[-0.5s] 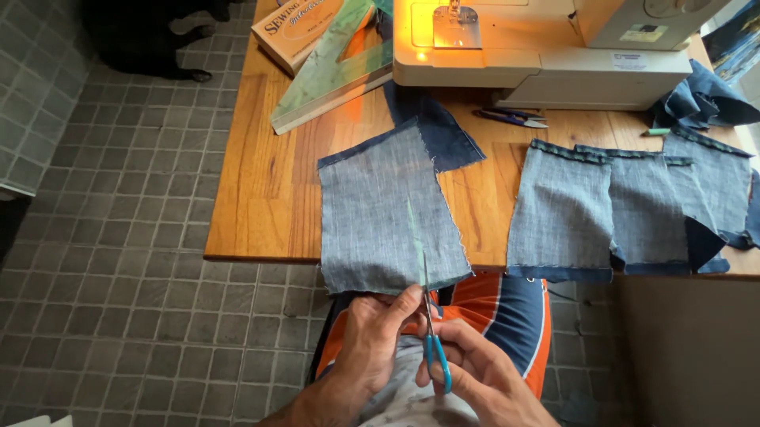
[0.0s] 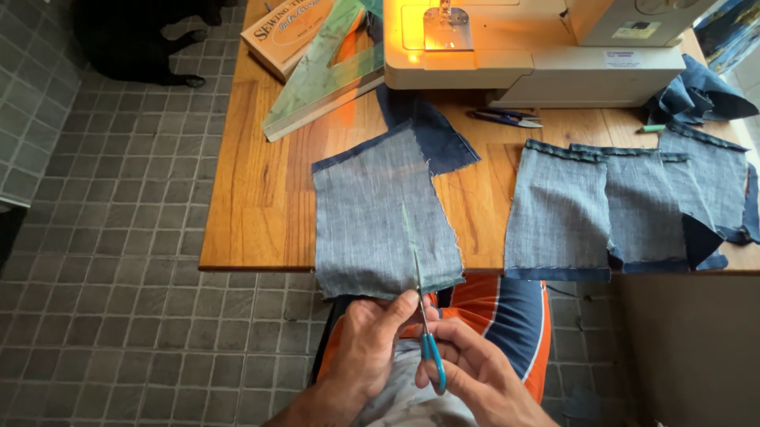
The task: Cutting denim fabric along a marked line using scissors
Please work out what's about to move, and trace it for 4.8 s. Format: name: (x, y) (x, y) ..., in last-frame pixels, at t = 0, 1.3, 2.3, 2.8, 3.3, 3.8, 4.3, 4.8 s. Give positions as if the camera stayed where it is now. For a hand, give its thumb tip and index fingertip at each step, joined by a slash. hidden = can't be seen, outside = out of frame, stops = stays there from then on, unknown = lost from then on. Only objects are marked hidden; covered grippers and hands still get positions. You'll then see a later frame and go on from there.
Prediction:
blue-handled scissors: (426, 331) (425, 314) (426, 292) (432, 277) (436, 251) (437, 222) (443, 196) (439, 172)
light blue denim panel: (378, 218) (381, 225) (387, 237) (390, 248) (390, 256) (386, 259) (390, 254) (384, 243)
left hand: (413, 291)/(429, 310) (410, 302)/(442, 317) (418, 324)/(418, 350) (420, 338)/(430, 326) (418, 345)/(430, 298) (412, 348)/(428, 308) (414, 346)/(434, 326) (407, 334)/(423, 317)
right hand: (431, 362)/(410, 334) (434, 342)/(411, 331) (425, 324)/(409, 305) (432, 299)/(418, 287) (436, 275)/(420, 264) (437, 246)/(421, 237) (442, 218)/(430, 214) (433, 190)/(424, 190)

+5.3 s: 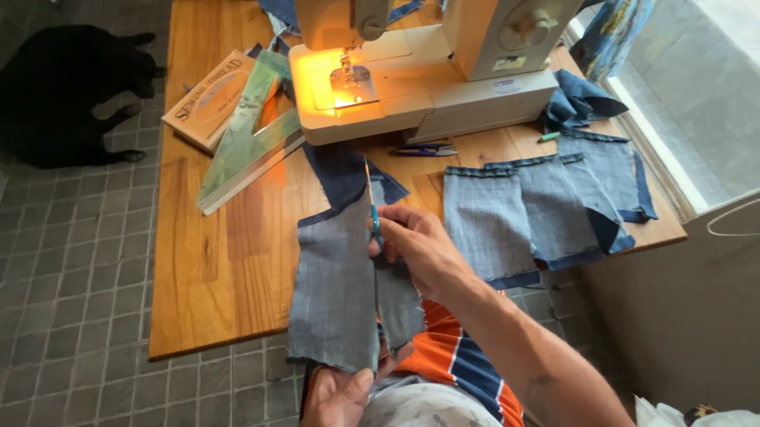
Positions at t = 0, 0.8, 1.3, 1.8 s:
blue-handled scissors: (373, 206) (426, 196) (384, 157) (327, 109)
narrow denim strip: (398, 297) (418, 276) (282, 135) (228, 49)
left hand: (369, 370)/(365, 317) (435, 342)/(443, 322) (284, 126)/(292, 127) (330, 120)/(356, 113)
right hand: (369, 219)/(364, 220) (422, 230)/(423, 199) (410, 194)/(394, 160) (358, 141)/(348, 133)

